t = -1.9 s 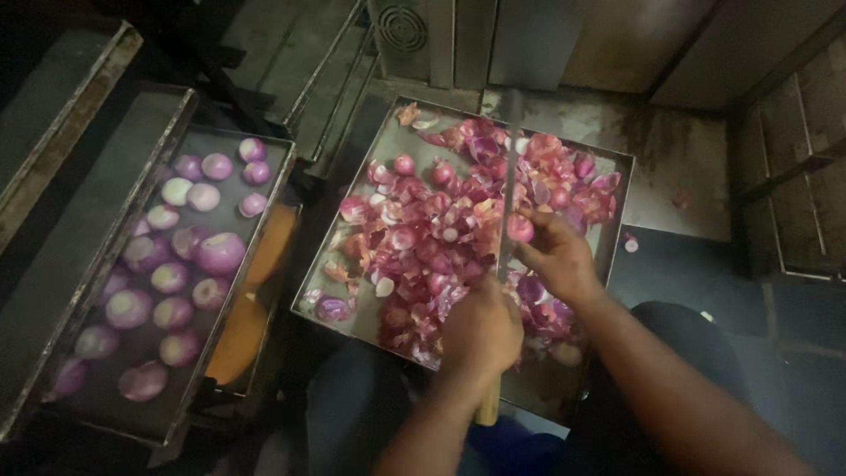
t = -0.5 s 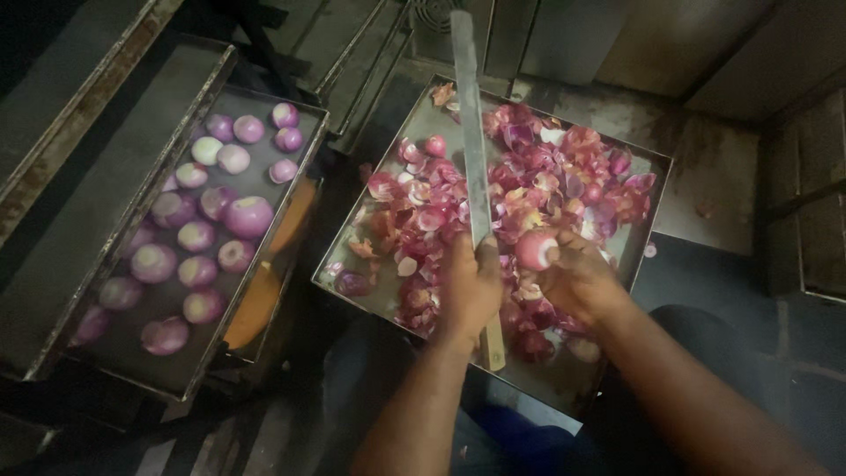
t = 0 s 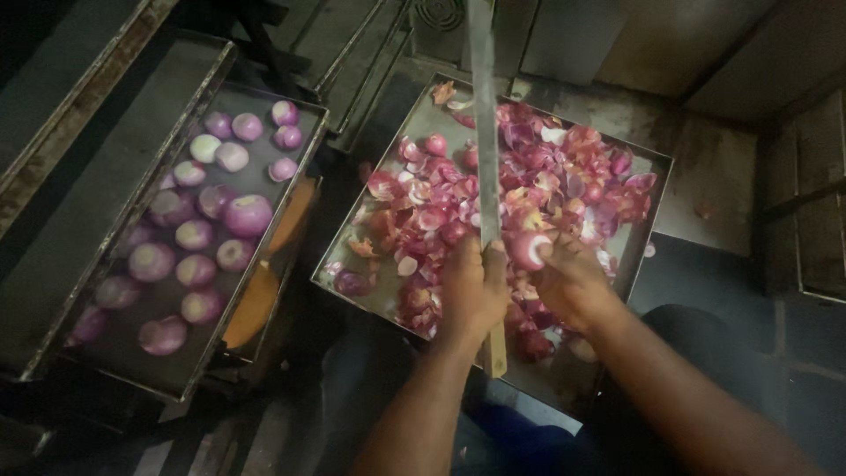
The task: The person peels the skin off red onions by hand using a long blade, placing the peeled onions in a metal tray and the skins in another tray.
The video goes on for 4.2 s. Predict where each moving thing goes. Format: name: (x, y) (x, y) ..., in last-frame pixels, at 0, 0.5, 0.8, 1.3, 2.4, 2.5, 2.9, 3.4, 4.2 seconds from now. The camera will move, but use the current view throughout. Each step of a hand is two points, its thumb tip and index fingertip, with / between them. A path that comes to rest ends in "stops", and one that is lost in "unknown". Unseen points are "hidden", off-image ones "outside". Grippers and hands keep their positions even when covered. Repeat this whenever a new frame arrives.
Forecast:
long knife with wooden handle: (489, 192) (492, 185) (496, 225) (529, 183) (517, 186) (519, 194) (513, 259) (505, 197) (486, 208)
small red onion: (530, 250) (529, 248) (537, 251) (534, 246) (534, 239) (535, 235) (541, 231) (533, 247) (532, 255)
left hand: (498, 246)/(493, 254) (503, 245)/(494, 254) (503, 245)/(494, 254) (518, 264)/(499, 260) (514, 254)/(501, 254) (513, 259)/(500, 259) (515, 287)/(505, 276) (507, 253)/(503, 250) (521, 266)/(498, 255)
right hand: (541, 245)/(536, 239) (544, 241)/(532, 237) (550, 244)/(532, 237) (539, 249)/(543, 231) (544, 246)/(537, 220) (537, 248)/(548, 215) (539, 247)/(551, 216) (544, 251)/(533, 230) (541, 249)/(526, 232)

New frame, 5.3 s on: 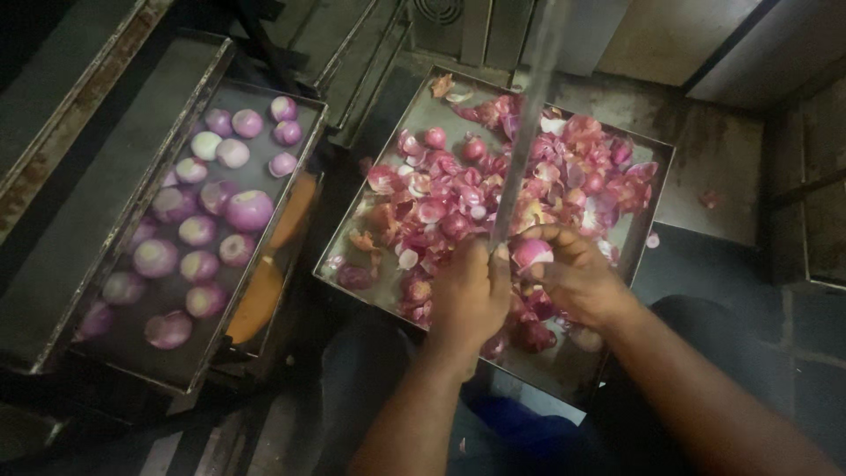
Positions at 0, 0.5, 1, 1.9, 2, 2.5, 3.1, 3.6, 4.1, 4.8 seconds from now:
long knife with wooden handle: (513, 185) (550, 190) (516, 188) (468, 186) (441, 199) (506, 209) (523, 257) (512, 199) (476, 219) (479, 212)
small red onion: (531, 257) (543, 257) (538, 260) (542, 269) (554, 267) (544, 229) (548, 219) (537, 241) (536, 260) (551, 245)
left hand: (504, 252)/(493, 248) (521, 266)/(508, 255) (515, 264)/(496, 256) (502, 239)/(476, 230) (490, 235)/(462, 226) (511, 252)/(499, 245) (532, 278)/(534, 281) (506, 244)/(496, 245) (518, 246)/(496, 244) (491, 240)/(495, 242)
right hand: (535, 267)/(527, 236) (543, 264)/(533, 240) (535, 269)/(529, 241) (542, 282)/(531, 250) (560, 281)/(546, 238) (543, 241)/(542, 206) (547, 231)/(553, 202) (546, 248)/(537, 218) (549, 273)/(532, 239) (561, 254)/(545, 225)

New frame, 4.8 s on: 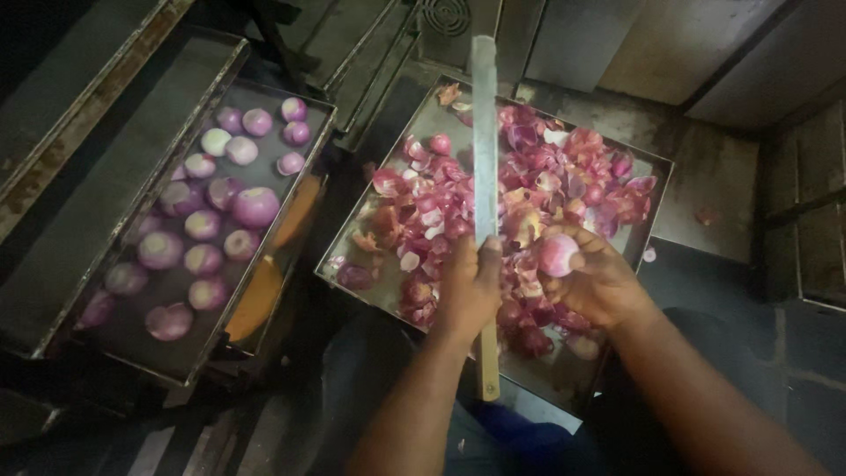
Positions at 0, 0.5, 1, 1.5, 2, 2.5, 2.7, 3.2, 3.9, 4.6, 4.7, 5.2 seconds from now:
long knife with wooden handle: (486, 218) (474, 187) (524, 201) (539, 205) (501, 210) (551, 246) (558, 272) (553, 287) (405, 280) (264, 274) (236, 267) (412, 248)
small red onion: (556, 254) (565, 255) (553, 249) (551, 242) (564, 244) (578, 254) (587, 250) (545, 242) (427, 206) (362, 169) (353, 164) (307, 138)
left hand: (497, 246)/(501, 248) (510, 259)/(488, 256) (536, 252)/(512, 258) (533, 258)/(515, 258) (509, 241)/(500, 249) (553, 273)/(549, 281) (562, 293)/(548, 289) (571, 291)/(557, 305) (491, 242)/(475, 229) (283, 285)/(274, 263) (250, 288)/(258, 283) (433, 296)/(432, 290)
right hand: (567, 262)/(551, 234) (588, 256)/(555, 231) (572, 254)/(546, 224) (564, 243)/(551, 223) (586, 227)/(555, 220) (596, 223)/(555, 232) (608, 229)/(574, 221) (528, 228)/(517, 226) (427, 221)/(412, 185) (407, 393)/(402, 385) (397, 457)/(384, 431) (479, 411)/(476, 396)

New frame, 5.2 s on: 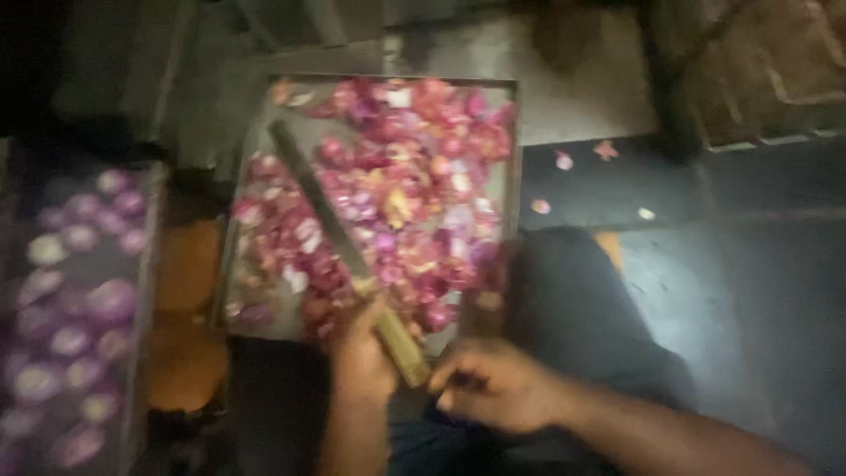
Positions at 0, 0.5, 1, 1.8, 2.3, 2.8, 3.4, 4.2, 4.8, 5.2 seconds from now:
long knife with wooden handle: (348, 254) (405, 229) (395, 244) (352, 225) (365, 209) (486, 189) (498, 198) (390, 173) (396, 191) (421, 171)
small red onion: hidden hidden hidden hidden (559, 150) (517, 213) (514, 206) (466, 220) (488, 223) (481, 194)
left hand: (381, 298)/(381, 290) (443, 276)/(435, 270) (422, 266)/(420, 267) (390, 247)/(386, 251) (381, 244)/(393, 241) (486, 260)/(498, 258) (507, 265)/(511, 269) (465, 234)/(436, 229) (452, 235)/(436, 229) (456, 239)/(438, 238)
right hand: (446, 405)/(441, 390) (498, 231)/(483, 188) (512, 198)/(522, 178) (477, 223)/(470, 200) (562, 116)/(563, 113) (525, 180)/(490, 199) (509, 190)/(487, 193) (480, 218)/(463, 202) (486, 229)/(485, 213) (484, 204)/(471, 180)

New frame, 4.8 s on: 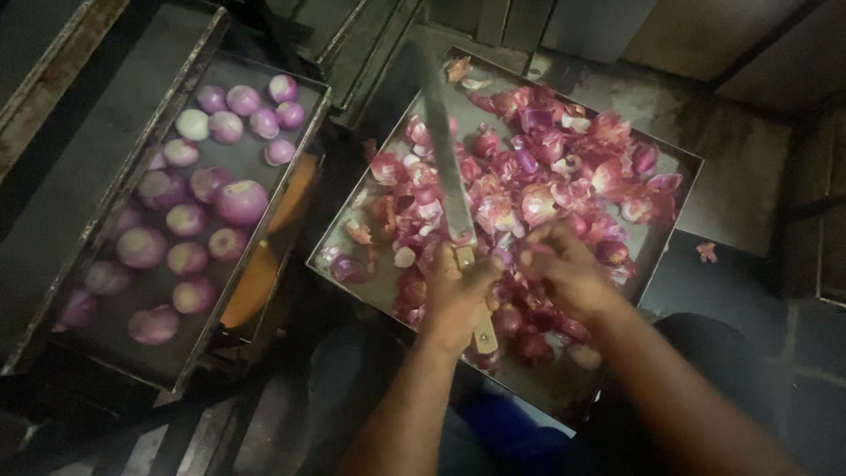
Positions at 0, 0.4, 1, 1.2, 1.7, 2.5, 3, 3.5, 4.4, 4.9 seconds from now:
long knife with wooden handle: (453, 198) (483, 185) (521, 239) (512, 231) (531, 248) (461, 185) (488, 174) (465, 183) (510, 201) (501, 221)
small red onion: (533, 255) (538, 225) (545, 211) (554, 205) (563, 208) (528, 262) (534, 238) (537, 252) (541, 224) (546, 222)
left hand: (499, 258)/(482, 246) (499, 263)/(480, 257) (526, 297)/(516, 289) (509, 284)/(506, 290) (530, 302)/(522, 300) (497, 250)/(482, 233) (488, 247)/(485, 251) (488, 246)/(486, 254) (513, 281)/(500, 260) (504, 271)/(508, 267)
right hand: (530, 260)/(532, 244) (540, 235)/(531, 207) (538, 228)/(546, 186) (551, 225)/(549, 192) (559, 231)/(570, 199) (534, 268)/(518, 236) (544, 246)/(539, 218) (547, 260)/(536, 229) (537, 240)/(547, 201) (546, 241)/(541, 204)

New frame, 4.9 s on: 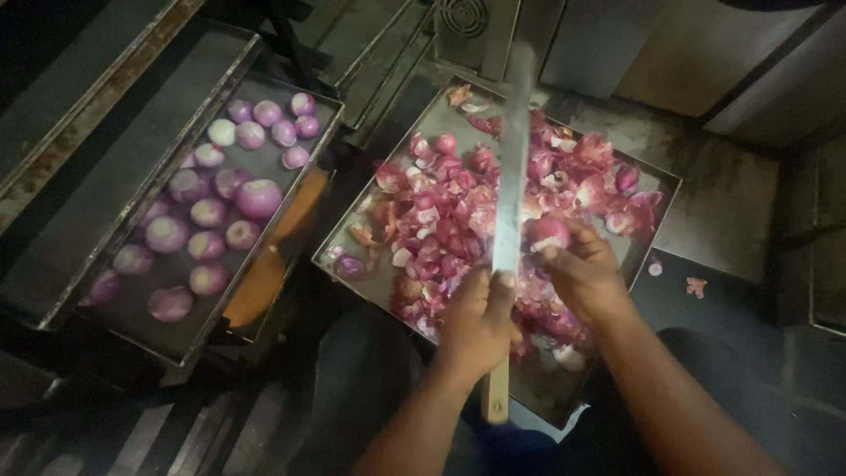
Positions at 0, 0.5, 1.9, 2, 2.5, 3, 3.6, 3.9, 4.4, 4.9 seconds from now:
long knife with wooden handle: (508, 231) (480, 190) (505, 207) (553, 207) (484, 201) (516, 200) (537, 207) (481, 215) (556, 228) (562, 250)
small red onion: (550, 235) (527, 259) (532, 263) (536, 264) (535, 269) (528, 255) (528, 266) (532, 248) (574, 260) (569, 267)
left hand: (509, 278)/(513, 275) (485, 250)/(485, 256) (495, 264)/(487, 257) (512, 275)/(504, 262) (506, 262)/(479, 252) (505, 265)/(504, 261) (508, 271)/(501, 269) (484, 255)/(483, 263) (539, 282)/(544, 297) (554, 294)/(547, 307)
right hand: (549, 253)/(545, 219) (543, 265)/(528, 237) (540, 273)/(539, 237) (534, 277)/(531, 251) (539, 280)/(537, 248) (528, 263)/(525, 242) (527, 280)/(523, 257) (566, 244)/(537, 235) (586, 241)/(556, 246) (578, 237)/(554, 242)

